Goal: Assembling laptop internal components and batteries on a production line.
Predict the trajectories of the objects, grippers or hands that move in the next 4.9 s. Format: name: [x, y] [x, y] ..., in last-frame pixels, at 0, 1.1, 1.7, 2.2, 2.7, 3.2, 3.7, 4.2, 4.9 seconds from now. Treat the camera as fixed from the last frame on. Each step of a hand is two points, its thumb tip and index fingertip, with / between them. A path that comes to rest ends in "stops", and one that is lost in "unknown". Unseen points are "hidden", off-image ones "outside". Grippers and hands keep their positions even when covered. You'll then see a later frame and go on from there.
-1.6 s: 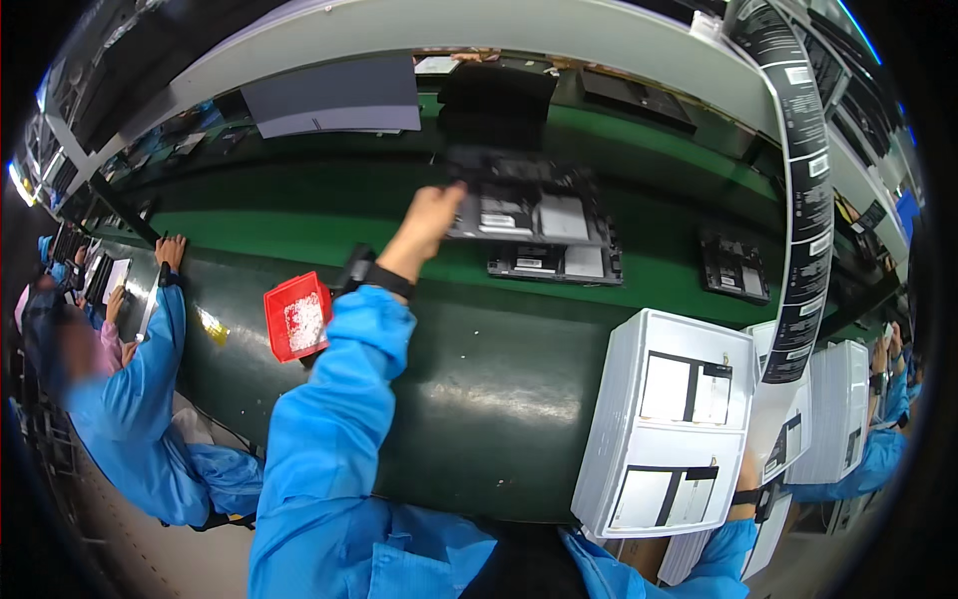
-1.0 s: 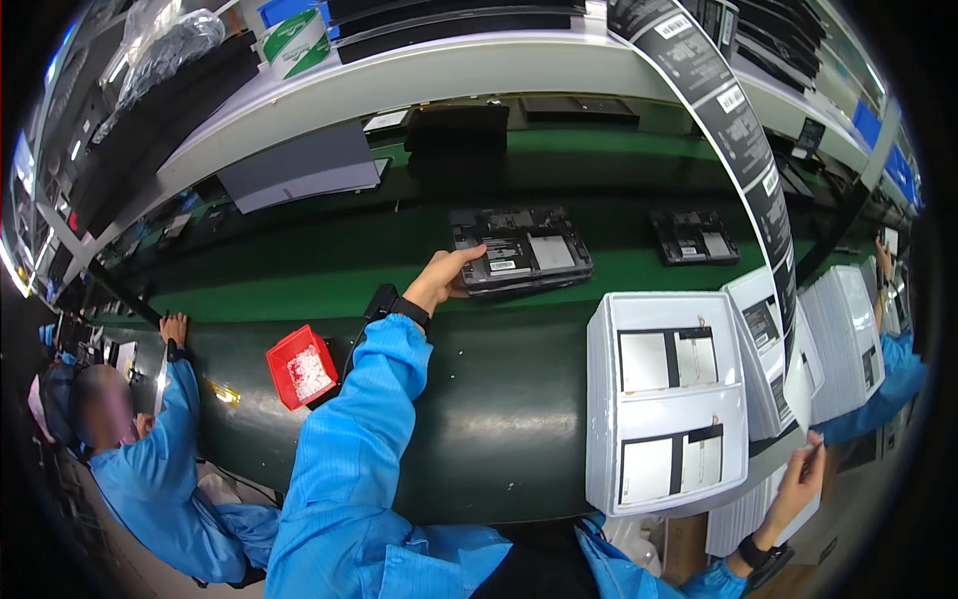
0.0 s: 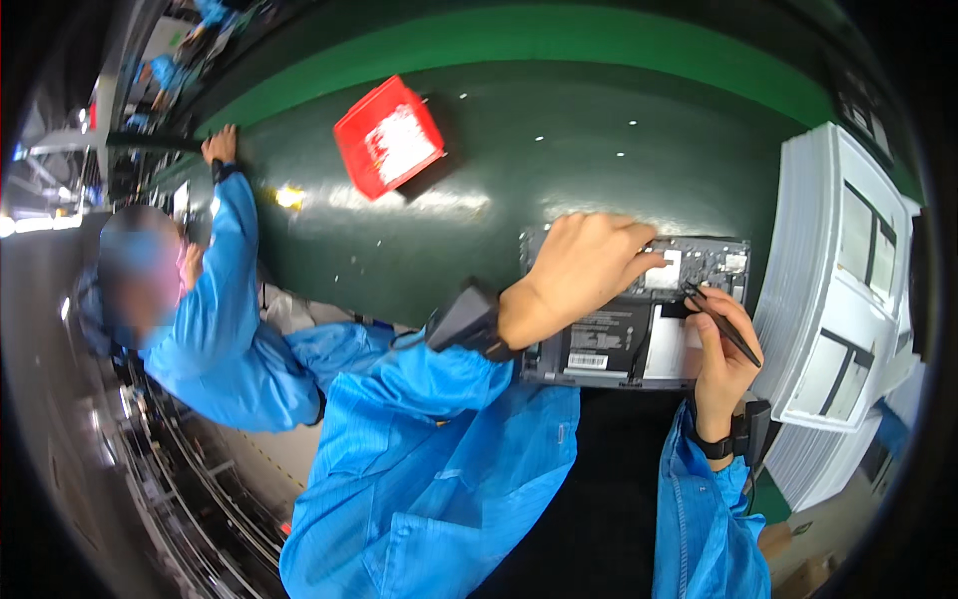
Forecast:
open laptop chassis: [635, 308] [634, 333] [634, 332] [631, 332] [632, 329] [633, 324] [634, 322] [635, 323] [552, 35]
black tweezers: [724, 326] [703, 312] [705, 318] [710, 308] [715, 309] [714, 305] [716, 306] [720, 311] [713, 313]
left hand: [652, 263]/[643, 238] [631, 295]/[641, 271] [631, 288]/[642, 273] [520, 214]/[505, 195] [639, 289]/[645, 268] [643, 287]/[646, 272] [636, 278]/[638, 262] [621, 309]/[649, 276] [573, 291]/[586, 258]
right hand: [697, 319]/[707, 299] [671, 304]/[682, 286] [674, 311]/[682, 292] [690, 300]/[698, 280] [692, 298]/[695, 281] [690, 294]/[695, 279] [689, 291]/[693, 277] [690, 295]/[697, 279] [688, 300]/[696, 286]

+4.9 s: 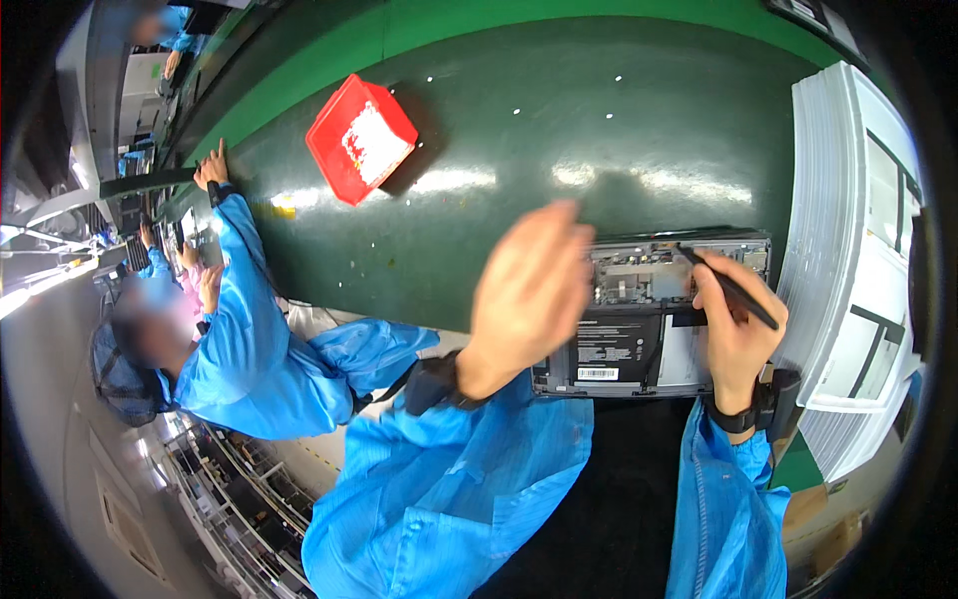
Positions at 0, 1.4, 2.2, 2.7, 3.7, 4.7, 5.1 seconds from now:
open laptop chassis: [808, 15] [660, 315] [650, 304] stops
black tweezers: [730, 288] [681, 476] [702, 274] [705, 275] [719, 274] stops
left hand: [573, 276]/[580, 240] [659, 254]/[651, 229] [636, 259]/[642, 243] [638, 260]/[643, 242] [572, 237]/[565, 198] [644, 259]/[645, 245] [643, 246]/[634, 235]
right hand: [702, 274]/[709, 257] [635, 479]/[650, 475] [673, 266]/[682, 247] [675, 265]/[683, 247] [694, 270]/[700, 252] [691, 259]/[693, 245] [691, 256]/[695, 242]

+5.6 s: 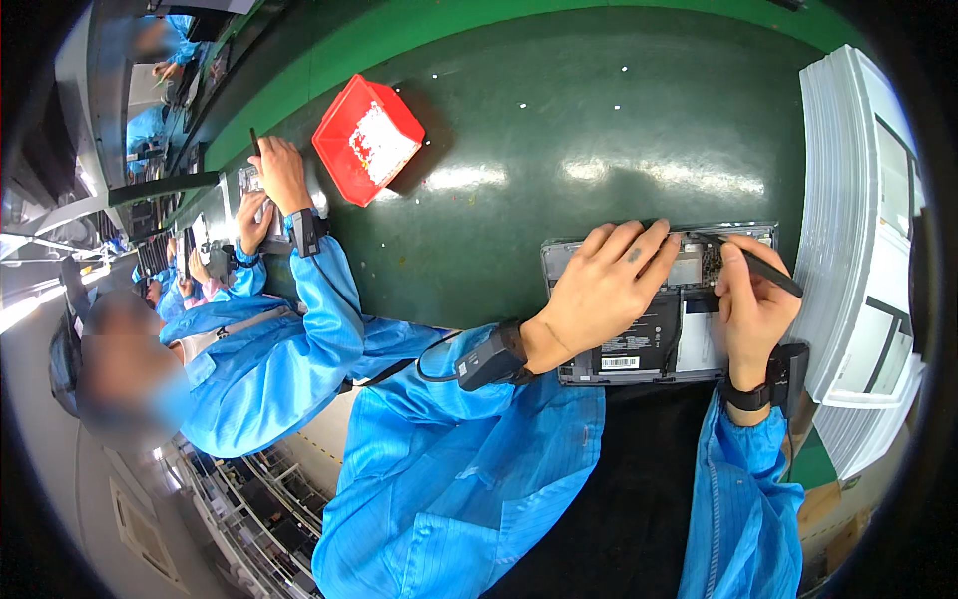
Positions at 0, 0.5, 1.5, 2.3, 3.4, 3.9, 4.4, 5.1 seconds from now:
open laptop chassis: [662, 304] [661, 303] [678, 319] outside stops
open laptop chassis: hidden hidden outside outside [680, 267] [669, 299] stops
black tweezers: [756, 264] [723, 269] [779, 321] [731, 300] [747, 310] [751, 329] [730, 296] [730, 266]
left hand: [642, 276]/[673, 240] [634, 278]/[661, 246] [553, 298]/[531, 253] outside [564, 300]/[564, 281] [684, 239]/[684, 222] [667, 247]/[672, 228] [659, 248]/[666, 232]
right hand: [719, 254]/[722, 238] [692, 261]/[698, 243] [751, 303]/[761, 291] [703, 297]/[713, 283] [715, 303]/[729, 286] [715, 326]/[722, 304] [704, 282]/[718, 262] [696, 255]/[705, 236]

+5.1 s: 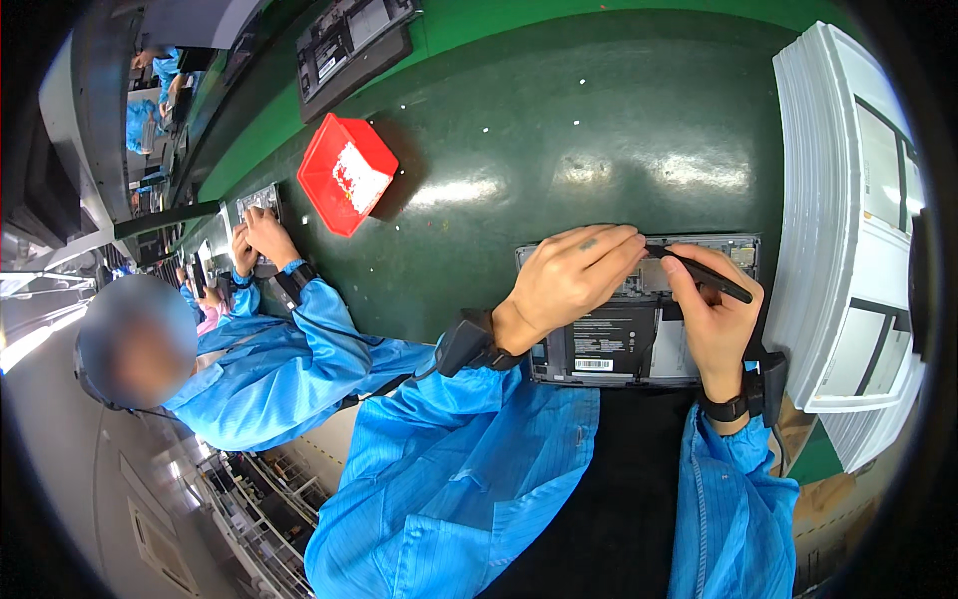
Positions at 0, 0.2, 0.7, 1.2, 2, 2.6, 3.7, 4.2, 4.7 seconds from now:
open laptop chassis: [641, 310] [641, 310] [640, 316] [640, 316] [641, 315] [643, 313] [647, 311] [647, 298] [605, 215]
black tweezers: [704, 274] [699, 274] [719, 282] [720, 282] [723, 270] [723, 269] [705, 274] [721, 267] [735, 482]
left hand: [632, 260]/[637, 245] [632, 259]/[638, 243] [504, 217]/[504, 201] [620, 257]/[613, 240] [641, 259]/[637, 245] [637, 262]/[642, 243] [613, 283]/[642, 252] [547, 276]/[529, 248] [511, 251]/[501, 202]
right hand: [668, 266]/[677, 246] [666, 266]/[673, 247] [689, 275]/[696, 258] [694, 271]/[701, 258] [691, 260]/[692, 248] [691, 255]/[693, 244] [675, 265]/[681, 248] [691, 254]/[693, 243] [725, 436]/[729, 429]

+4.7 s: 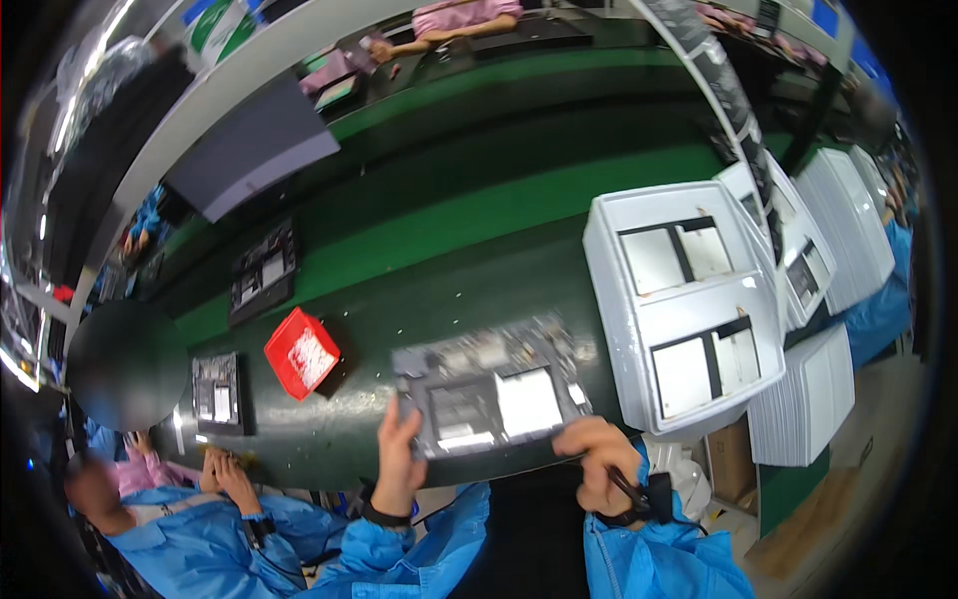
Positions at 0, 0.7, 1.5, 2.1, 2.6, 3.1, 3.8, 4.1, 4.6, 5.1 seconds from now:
open laptop chassis: [491, 389] [413, 216] stops
stack of white battery trays: [684, 310] [676, 305] [590, 336] stops
white tray with two batteries: [690, 304] [683, 299] [593, 333] stops
strip of black barcode labels: [726, 97] [726, 97] [726, 97] [705, 84] [700, 81] [655, 93] [655, 93] [655, 93] [655, 93] [642, 55]
black barcode label: hidden [804, 219] [804, 219] [785, 229] [767, 235] [813, 259] [525, 303] [529, 301] [528, 298] hidden
black barcode label: hidden [799, 161] [799, 161] [775, 162] [760, 166] hidden hidden hidden hidden [699, 180]
left hand: [421, 410]/[411, 381] [605, 216]/[583, 183] [547, 237]/[534, 186] [741, 169]/[741, 161] [739, 176]/[742, 171] [691, 231]/[645, 188] [493, 333]/[485, 311] [469, 318]/[469, 293] [530, 340]/[532, 303] [687, 122]/[697, 127]
right hand: [594, 460]/[596, 456] [753, 352]/[749, 343] [690, 326]/[695, 314] [772, 203]/[771, 192] [771, 214]/[774, 208] [836, 331]/[829, 329] [581, 291]/[588, 303] [575, 288]/[583, 299] [715, 231]/[709, 221] [717, 152]/[712, 140]

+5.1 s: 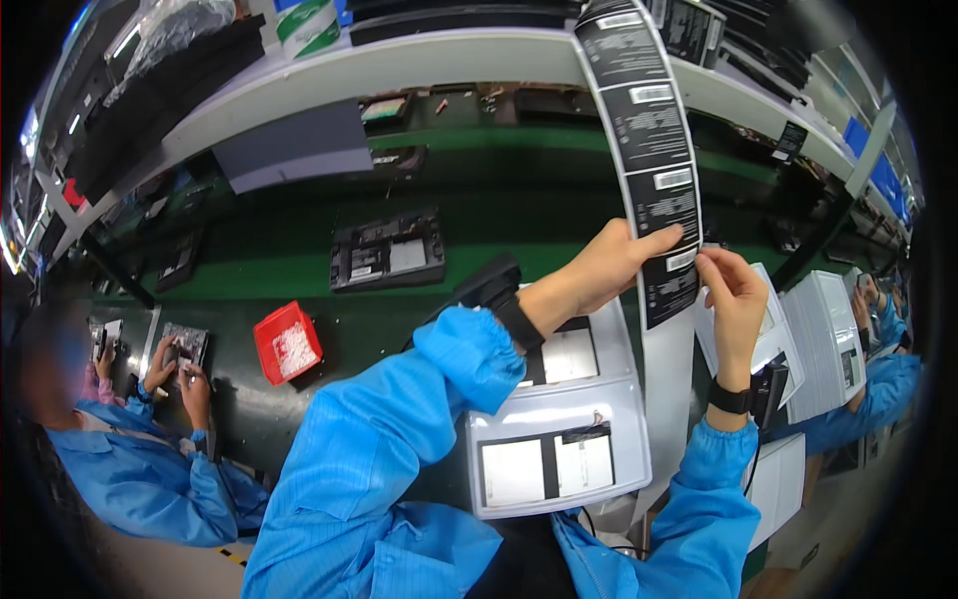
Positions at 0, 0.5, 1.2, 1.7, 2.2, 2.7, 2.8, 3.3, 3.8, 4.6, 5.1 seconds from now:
white tray with two batteries: [555, 398] [555, 398] [555, 398] [555, 398] [555, 398] [557, 398] [545, 393] [418, 385] [396, 406] [438, 386] [438, 386]
strip of black barcode labels: [656, 165] [658, 173] [681, 333] [681, 333] [681, 333] [681, 333] [681, 333] [681, 333] [682, 188] [640, 292] [646, 301]
black barcode label: hidden hidden [506, 355] [506, 355] [506, 355] [506, 355] [506, 355] [364, 346] [362, 373] [404, 384] [404, 384]
black barcode label: [671, 285] [666, 289] [548, 501] [529, 471] [518, 468] [517, 467] [517, 467] [368, 456] [363, 457] hidden hidden
left hand: [678, 232]/[689, 236] [679, 237]/[690, 235] [541, 493]/[535, 503] [450, 467]/[459, 450] [479, 484]/[493, 469] [494, 438]/[475, 396] [477, 418]/[463, 387] [339, 396]/[342, 381] [368, 410]/[348, 387] [660, 416]/[667, 418] [658, 410]/[665, 414]
right hand: [703, 260]/[702, 249] [706, 263]/[709, 261] [593, 492]/[600, 471] [555, 470]/[553, 473] [574, 466]/[574, 462] [655, 403]/[663, 393] [654, 398]/[660, 388] [548, 435]/[545, 414] [707, 351]/[708, 350] [685, 468]/[697, 455] [677, 467]/[685, 461]

